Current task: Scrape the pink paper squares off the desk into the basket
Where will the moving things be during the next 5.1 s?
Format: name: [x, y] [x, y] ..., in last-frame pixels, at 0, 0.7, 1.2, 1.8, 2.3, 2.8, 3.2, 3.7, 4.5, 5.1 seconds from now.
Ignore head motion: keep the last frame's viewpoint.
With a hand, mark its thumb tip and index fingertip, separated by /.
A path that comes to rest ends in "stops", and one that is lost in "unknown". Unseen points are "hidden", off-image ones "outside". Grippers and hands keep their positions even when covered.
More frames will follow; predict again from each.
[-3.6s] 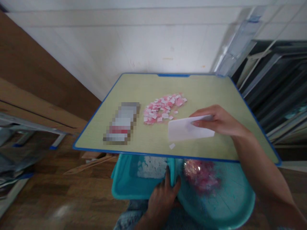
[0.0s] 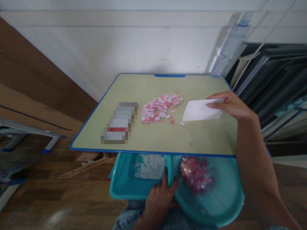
white plastic scraper: [203, 110] [203, 110] [201, 108] [204, 108] [206, 112] [209, 116] [207, 118] [209, 115] [190, 127] [186, 127]
white paper square: [182, 123] [182, 123] [182, 119] [186, 121] [187, 126] [187, 128] [187, 132] [186, 129] [171, 142] [165, 145]
right hand: [208, 107]/[205, 106] [206, 106]/[204, 104] [205, 105]/[202, 104] [207, 103]/[207, 102] [209, 106]/[207, 105] [211, 110]/[209, 109] [210, 110]/[208, 110] [211, 109]/[210, 107] [194, 122]/[190, 120] [186, 121]/[184, 121]

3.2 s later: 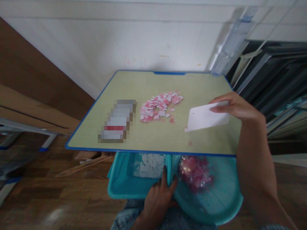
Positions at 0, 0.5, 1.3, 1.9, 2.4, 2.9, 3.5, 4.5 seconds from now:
white plastic scraper: [208, 116] [209, 113] [190, 126] [186, 126] [178, 131] [195, 110] [194, 110] [187, 113]
white paper square: [187, 130] [186, 127] [171, 141] [165, 145] [157, 150] hidden hidden hidden
right hand: [211, 109]/[209, 108] [212, 107]/[211, 106] [195, 120]/[190, 119] [187, 120]/[184, 119] [181, 127]/[176, 125] [202, 107]/[199, 105] [201, 109]/[196, 107] [194, 112]/[189, 111]

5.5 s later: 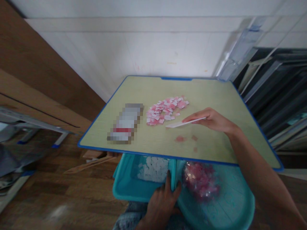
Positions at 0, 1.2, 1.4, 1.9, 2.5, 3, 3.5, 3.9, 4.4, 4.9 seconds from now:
white plastic scraper: [186, 123] [193, 129] [185, 137] [212, 143] [206, 117] [211, 135] [215, 146] [213, 129] [199, 108] [203, 107]
small bunch of pink paper squares: [187, 140] [192, 144] [195, 145] [199, 146] [204, 147] [206, 152] hidden hidden hidden hidden
right hand: [192, 124]/[184, 122] [203, 128]/[195, 127] [196, 136]/[192, 139] [221, 138]/[220, 144] [211, 116]/[207, 111] [216, 132]/[211, 129] [221, 143]/[219, 140] [223, 127]/[220, 117] [206, 105]/[206, 104] [209, 103]/[210, 103]

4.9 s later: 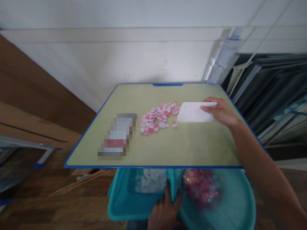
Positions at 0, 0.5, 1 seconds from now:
left hand: outside/[180, 192] [175, 224]/[180, 192] [175, 224]/[180, 191]

